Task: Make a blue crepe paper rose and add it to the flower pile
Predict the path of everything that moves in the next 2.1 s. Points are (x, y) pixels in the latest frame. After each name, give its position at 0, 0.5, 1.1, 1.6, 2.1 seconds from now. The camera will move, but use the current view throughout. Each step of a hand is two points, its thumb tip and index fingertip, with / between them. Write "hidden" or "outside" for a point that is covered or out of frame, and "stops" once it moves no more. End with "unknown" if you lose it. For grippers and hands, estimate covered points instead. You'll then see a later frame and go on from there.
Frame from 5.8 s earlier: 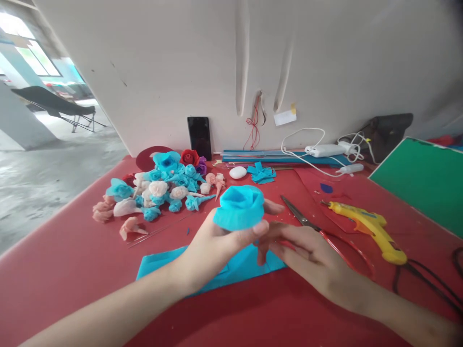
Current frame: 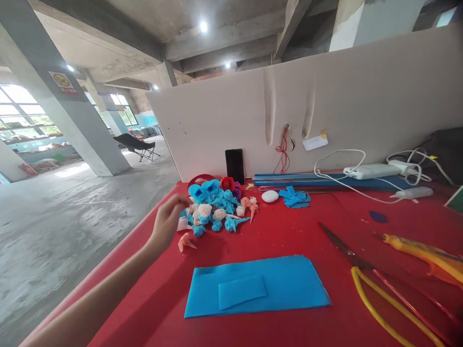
large blue crepe paper sheet: (268, 285) (252, 289) (245, 288) (245, 279) (252, 238)
small folded blue crepe paper: (242, 291) (242, 291) (239, 290) (256, 271) (271, 224)

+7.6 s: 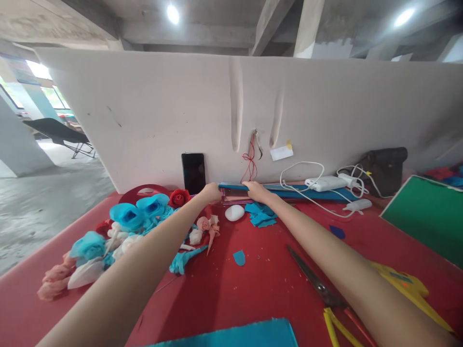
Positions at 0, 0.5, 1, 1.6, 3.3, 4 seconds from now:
left hand: (228, 191)/(225, 188) (229, 189)/(227, 191) (228, 186)/(225, 188) (227, 187)/(226, 190) (220, 177)/(221, 179) (220, 178)/(220, 180)

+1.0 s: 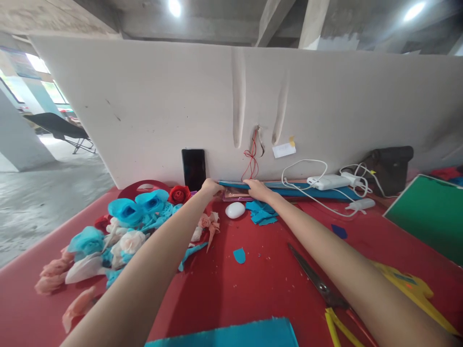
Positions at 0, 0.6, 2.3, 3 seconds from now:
left hand: (229, 183)/(226, 185) (227, 184)/(226, 187) (220, 173)/(221, 176) (221, 175)/(221, 177)

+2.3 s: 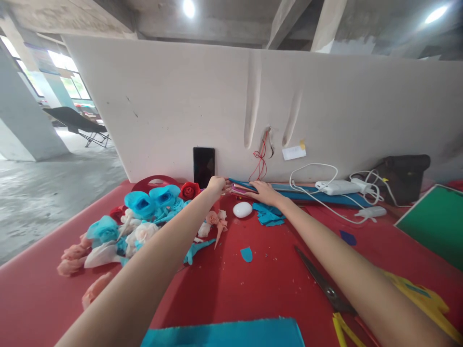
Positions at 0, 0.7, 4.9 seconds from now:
left hand: (230, 172)/(230, 175) (230, 173)/(229, 176) (228, 184)/(227, 185)
right hand: (248, 193)/(248, 186) (244, 194)/(246, 187) (228, 188)/(232, 187)

